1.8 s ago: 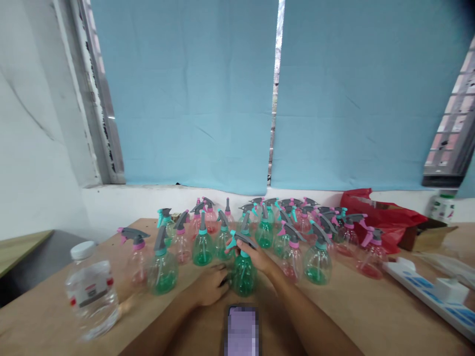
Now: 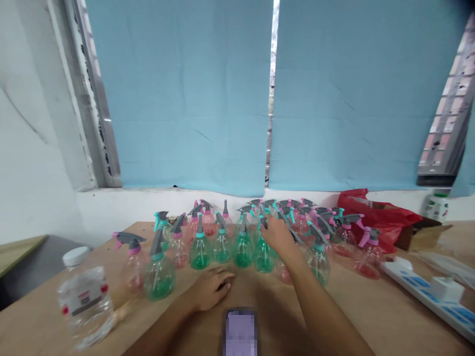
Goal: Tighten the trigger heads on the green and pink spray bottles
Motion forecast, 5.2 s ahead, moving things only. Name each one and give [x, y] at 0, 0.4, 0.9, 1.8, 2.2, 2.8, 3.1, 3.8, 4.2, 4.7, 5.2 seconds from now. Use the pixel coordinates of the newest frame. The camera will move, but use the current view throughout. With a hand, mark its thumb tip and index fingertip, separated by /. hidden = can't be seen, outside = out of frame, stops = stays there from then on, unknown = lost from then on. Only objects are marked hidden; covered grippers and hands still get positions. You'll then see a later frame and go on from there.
pink spray bottle: [285, 267] [285, 267] [291, 268] [247, 265] [245, 270] [245, 272] [248, 269] [241, 275] stops
right hand: [262, 225]/[266, 223] [278, 208]/[282, 206] [286, 234]/[284, 233] [243, 245]/[246, 244] [240, 256]/[240, 252] [240, 254]/[234, 255] [243, 251]/[233, 250] [237, 256]/[228, 257] stops

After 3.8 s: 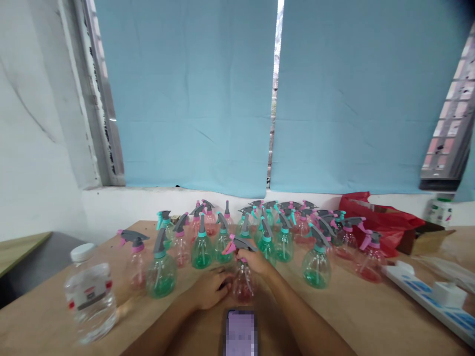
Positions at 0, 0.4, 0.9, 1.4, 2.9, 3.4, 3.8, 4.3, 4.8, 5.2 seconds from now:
pink spray bottle: [243, 274] [242, 275] [243, 275] [242, 275] [291, 259] stops
green spray bottle: [284, 241] [284, 241] [284, 241] [284, 241] [284, 241] [284, 241] [284, 241] [284, 234] [293, 188] [257, 241]
right hand: [238, 256]/[229, 257] [238, 256]/[227, 254] [237, 257]/[228, 257] [236, 255]/[229, 257] [287, 231]/[286, 234] [283, 211]/[282, 222] unknown

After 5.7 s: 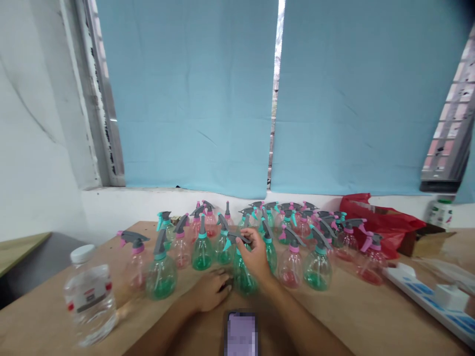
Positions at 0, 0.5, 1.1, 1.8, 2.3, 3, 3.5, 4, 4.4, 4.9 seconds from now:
green spray bottle: [244, 266] [244, 271] [245, 272] [245, 273] [246, 273] [246, 274] [245, 274] [244, 272] [238, 249] [291, 211]
left hand: [230, 288]/[231, 289] [232, 287]/[236, 285] [231, 288]/[233, 286] [231, 287]/[235, 286] [231, 288]/[235, 284] [231, 288]/[237, 283] [231, 287]/[238, 283] [231, 288]/[236, 284] [230, 288]/[236, 285] [230, 287]/[237, 279]
right hand: [239, 238]/[240, 233] [233, 248]/[229, 246] [240, 254]/[231, 250] [239, 254]/[229, 251] [239, 254]/[229, 253] [239, 255]/[230, 255] [238, 253]/[233, 255] [238, 249]/[239, 248] [242, 225]/[245, 227] [301, 203]/[299, 203]

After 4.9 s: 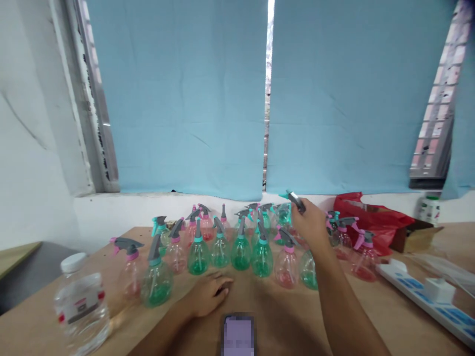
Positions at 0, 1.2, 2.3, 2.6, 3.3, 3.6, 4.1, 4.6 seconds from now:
green spray bottle: [285, 213] [278, 237] hidden hidden hidden hidden hidden hidden
green spray bottle: [309, 270] [309, 270] [312, 264] [314, 267] [251, 280] [242, 273] stops
left hand: [227, 292]/[234, 283] [227, 292]/[235, 283] [227, 292]/[235, 284] [227, 292]/[234, 284] [227, 292]/[234, 286] [228, 292]/[233, 288] [228, 292]/[234, 289] [227, 292]/[227, 293]
right hand: [294, 204]/[293, 205] [287, 222]/[286, 228] [306, 233]/[307, 237] [314, 239]/[318, 243] [249, 255]/[256, 258] [231, 249]/[230, 247] [234, 253]/[225, 249] [236, 254]/[227, 251]

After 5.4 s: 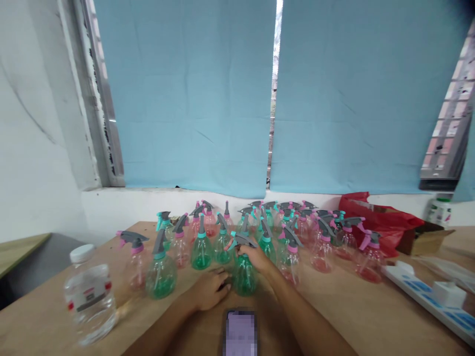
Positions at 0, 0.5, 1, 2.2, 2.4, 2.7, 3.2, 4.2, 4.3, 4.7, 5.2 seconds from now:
green spray bottle: [244, 269] [245, 269] [245, 270] [247, 268] [250, 263] [268, 239] [321, 217] [314, 258] stops
left hand: [229, 287]/[230, 289] [230, 287]/[230, 288] [230, 287]/[231, 288] [229, 286]/[231, 286] [229, 286]/[235, 280] stops
right hand: [239, 250]/[229, 246] [240, 251]/[230, 248] [240, 250]/[234, 252] [236, 243]/[229, 246] [232, 238]/[233, 237] [264, 207]/[268, 206] [327, 195]/[329, 186] [308, 228]/[306, 227] [308, 226]/[307, 226] [321, 217]/[322, 216] [318, 225]/[323, 220]

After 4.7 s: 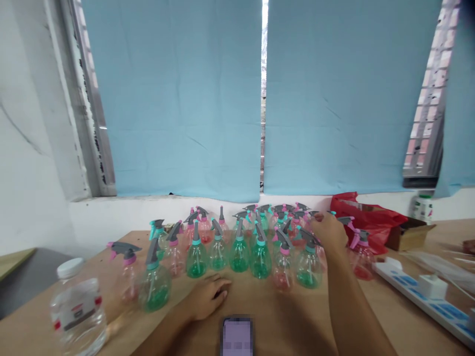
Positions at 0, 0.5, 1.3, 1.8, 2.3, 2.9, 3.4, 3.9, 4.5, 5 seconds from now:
pink spray bottle: [322, 257] [320, 253] [314, 216] [262, 247] [236, 267] [241, 275] stops
right hand: [313, 219]/[314, 218] [311, 227]/[316, 222] [328, 200]/[332, 195] [264, 210]/[261, 209] [232, 239]/[231, 237] [234, 256]/[222, 250] [236, 257]/[230, 260] [234, 258]/[227, 258] [235, 259]/[227, 257] [235, 260]/[231, 261]

